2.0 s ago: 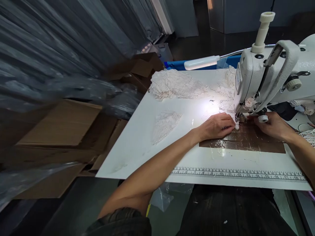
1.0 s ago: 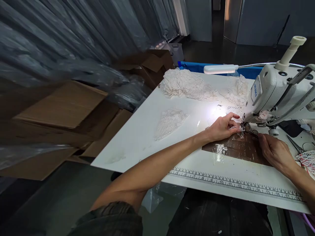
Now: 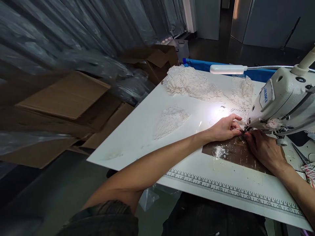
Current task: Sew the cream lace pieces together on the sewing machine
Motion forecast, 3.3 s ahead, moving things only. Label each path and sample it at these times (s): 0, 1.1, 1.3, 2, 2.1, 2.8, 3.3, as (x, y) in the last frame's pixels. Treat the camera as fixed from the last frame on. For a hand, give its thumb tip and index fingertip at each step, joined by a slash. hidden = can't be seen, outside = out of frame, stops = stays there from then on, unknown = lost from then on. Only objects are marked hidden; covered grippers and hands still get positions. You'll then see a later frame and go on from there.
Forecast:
blue thread snips: (248, 133) (281, 140) stops
left hand: (241, 132)/(242, 121) (242, 139)/(238, 140) (243, 139)/(239, 140) (241, 139)/(239, 142) (240, 142)/(239, 142) (238, 145)/(239, 142) (239, 144)/(240, 139)
right hand: (247, 134)/(248, 133) (257, 139)/(252, 138) (257, 142)/(252, 140) (252, 147)/(243, 141) (251, 149)/(243, 141) (250, 147)/(243, 139) (249, 145)/(244, 137)

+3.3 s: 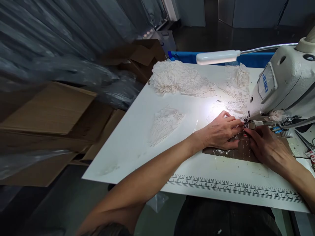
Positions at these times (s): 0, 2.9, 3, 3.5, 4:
cream lace piece: (166, 125) (141, 111) (147, 116) (183, 117) (205, 122)
left hand: (240, 139)/(241, 133) (127, 90)/(130, 99) (137, 104)/(138, 110) (189, 110)/(189, 111) (213, 117)/(213, 120)
right hand: (251, 139)/(244, 130) (283, 144)/(274, 135) (283, 145)/(275, 135) (281, 148)/(272, 136) unknown

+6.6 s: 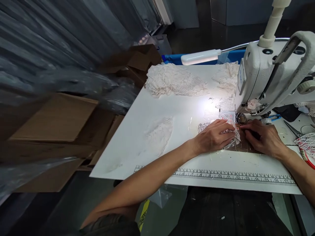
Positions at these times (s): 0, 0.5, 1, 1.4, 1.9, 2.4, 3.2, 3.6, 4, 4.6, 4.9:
cream lace piece: (222, 133) (222, 133) (223, 133) (222, 132) (222, 132) (222, 129) (222, 125) (222, 124) stops
left hand: (235, 136)/(234, 136) (234, 135)/(234, 137) (235, 135)/(234, 137) (233, 136)/(233, 138) (234, 135)/(234, 130) (234, 132)/(235, 128) (232, 129)/(235, 125) stops
right hand: (246, 132)/(238, 128) (245, 133)/(236, 126) (251, 129)/(242, 128) (245, 140)/(234, 138) (245, 140)/(234, 137) (244, 138)/(233, 135) (242, 137)/(233, 133) stops

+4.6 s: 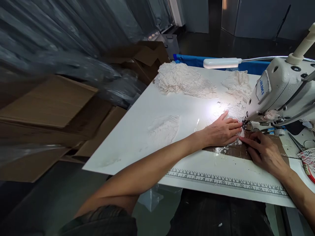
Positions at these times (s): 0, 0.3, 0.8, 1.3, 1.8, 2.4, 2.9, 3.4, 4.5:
cream lace piece: (230, 128) (231, 128) (229, 126) (233, 123) (232, 120) (233, 120) (233, 119) (232, 120) (232, 117)
blue thread snips: (278, 129) (278, 129) (278, 129) (278, 129) (278, 129) (278, 129) (280, 130) (267, 152) (248, 129)
left hand: (240, 136)/(241, 132) (238, 134)/(239, 133) (240, 130)/(241, 128) (241, 125)/(239, 124) (242, 130)/(241, 132) (242, 135)/(240, 134) (234, 132)/(236, 138) (242, 132)/(244, 128) (242, 128)/(239, 117)
right hand: (249, 145)/(239, 139) (250, 145)/(240, 139) (249, 141)/(240, 132) (262, 137)/(253, 137) (258, 134)/(253, 134) (260, 134)/(253, 133) (271, 129)/(269, 131) (261, 147)/(261, 147) (246, 128)/(249, 131)

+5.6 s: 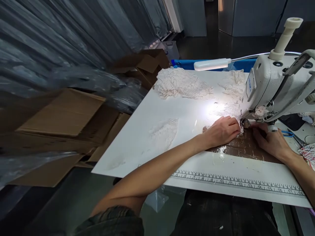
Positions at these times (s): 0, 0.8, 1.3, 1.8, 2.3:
left hand: (240, 130)/(237, 131) (240, 128)/(237, 131) (238, 133)/(235, 134) (238, 137)/(235, 134) (238, 137)/(235, 135)
right hand: (253, 128)/(249, 128) (250, 133)/(246, 131) (251, 134)/(243, 130) (248, 137)/(238, 132) (248, 138)/(239, 131)

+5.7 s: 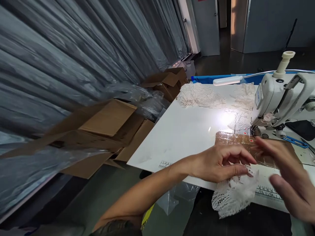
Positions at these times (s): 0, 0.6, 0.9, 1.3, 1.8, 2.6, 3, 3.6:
cream lace piece: (240, 123) (240, 123) (243, 123) (246, 118) stops
cream lace piece: (235, 190) (236, 148) (236, 147) (238, 150) (237, 153) (238, 151) (231, 147) (236, 140)
left hand: (248, 169)/(254, 164) (231, 124)/(233, 125) (241, 116)/(244, 118) (247, 141)/(249, 142) (246, 143)/(248, 144) (246, 142)/(247, 141) (247, 135)/(242, 136) (246, 148)/(242, 149)
right hand: (263, 175)/(254, 142) (257, 140)/(253, 137) (265, 138)/(260, 140) (259, 142)/(255, 141) (259, 140)/(255, 138) (253, 146)/(252, 151) (244, 145)/(245, 148) (255, 143)/(248, 137)

